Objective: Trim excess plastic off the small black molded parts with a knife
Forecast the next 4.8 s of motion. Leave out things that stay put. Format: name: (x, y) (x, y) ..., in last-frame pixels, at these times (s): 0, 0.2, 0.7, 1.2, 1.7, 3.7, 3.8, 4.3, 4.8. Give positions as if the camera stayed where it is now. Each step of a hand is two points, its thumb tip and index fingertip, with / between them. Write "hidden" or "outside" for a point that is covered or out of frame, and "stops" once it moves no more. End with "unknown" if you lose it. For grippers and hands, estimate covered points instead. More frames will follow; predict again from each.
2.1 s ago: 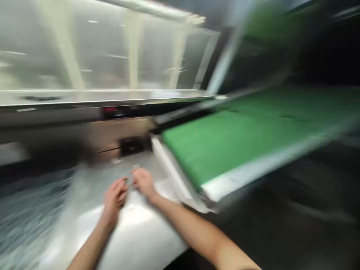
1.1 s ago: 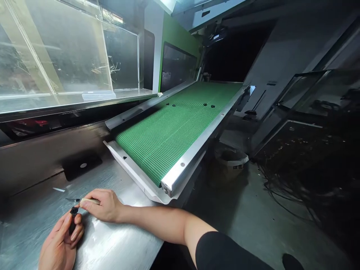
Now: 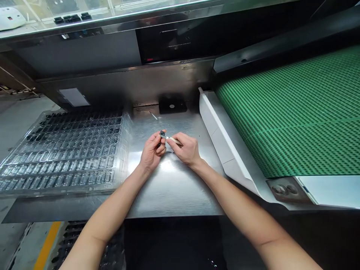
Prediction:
small trimming knife: (173, 140) (173, 140) (173, 141) (173, 140) (173, 139) (159, 145) (167, 140) (174, 136) (171, 137)
left hand: (162, 135)/(164, 131) (162, 134)/(164, 131) (162, 135)/(164, 131) (162, 134)/(164, 131) (162, 134)/(163, 131) (160, 143)/(161, 134) (161, 142)/(161, 136) (167, 140)/(164, 137) (166, 140)/(162, 139)
right hand: (168, 139)/(172, 143) (168, 139)/(172, 143) (168, 139)/(172, 144) (168, 138)/(173, 143) (168, 137)/(172, 143) (163, 145)/(159, 142) (166, 141)/(163, 137) (166, 137)/(167, 134) (163, 141)/(164, 132)

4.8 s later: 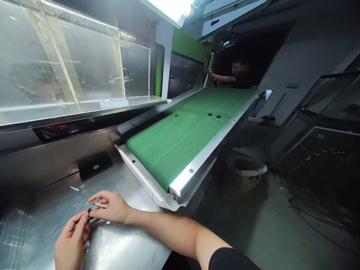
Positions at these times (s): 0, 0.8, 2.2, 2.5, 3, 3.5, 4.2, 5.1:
small trimming knife: (98, 204) (101, 200) (100, 197) (100, 197) (102, 200) (99, 198) (95, 207) (97, 207)
small black molded part: (89, 212) (89, 211) (89, 211) (90, 211) (90, 212) (84, 208) (80, 211) (81, 211)
left hand: (90, 213)/(89, 213) (90, 212)/(88, 207) (90, 215)/(90, 206) (90, 215)/(91, 207) (91, 215)/(91, 208) (85, 212)/(88, 207) (79, 212)/(85, 205) (79, 212)/(85, 205)
right hand: (88, 216)/(88, 203) (85, 212)/(94, 208) (89, 209)/(95, 208) (93, 209)/(95, 209) (95, 211)/(95, 209) (94, 205)/(89, 203) (91, 211)/(87, 201) (91, 210)/(88, 199)

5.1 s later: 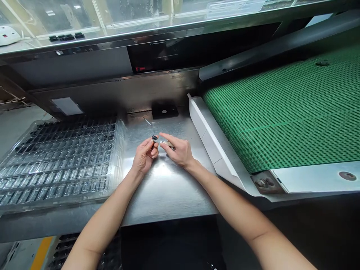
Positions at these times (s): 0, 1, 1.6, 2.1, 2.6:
small trimming knife: (165, 143) (165, 142) (170, 137) stops
small black molded part: (155, 140) (160, 142) (156, 149) (159, 148) hidden
left hand: (155, 140)/(157, 137) (161, 145)/(161, 144) (161, 143)/(158, 151) (162, 143)/(162, 149) unknown
right hand: (161, 143)/(160, 134) (160, 144)/(158, 139) (166, 136)/(164, 137) (167, 134)/(166, 135) (170, 133)/(168, 135)

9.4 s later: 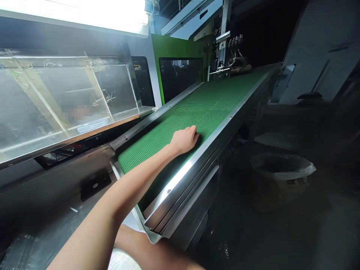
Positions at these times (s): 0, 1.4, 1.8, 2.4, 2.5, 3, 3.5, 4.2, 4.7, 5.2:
small trimming knife: hidden (95, 213) (87, 228) (88, 228) (89, 226) (88, 231) (86, 234) (91, 233) (91, 235) (90, 237)
small black molded part: (197, 135) (62, 250) (68, 245) (75, 239) (78, 234) (77, 236) (74, 241) (81, 236) (83, 236) (81, 240)
left hand: (197, 134)/(195, 134) (64, 240)/(67, 240) unknown

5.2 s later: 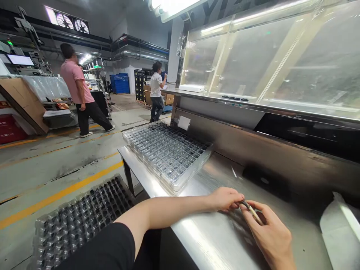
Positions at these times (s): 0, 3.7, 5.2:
left hand: (251, 197)/(238, 201) (110, 206)/(115, 204) (241, 190)/(235, 196)
right hand: (242, 206)/(245, 204) (236, 203)/(247, 207) (249, 202)/(243, 202)

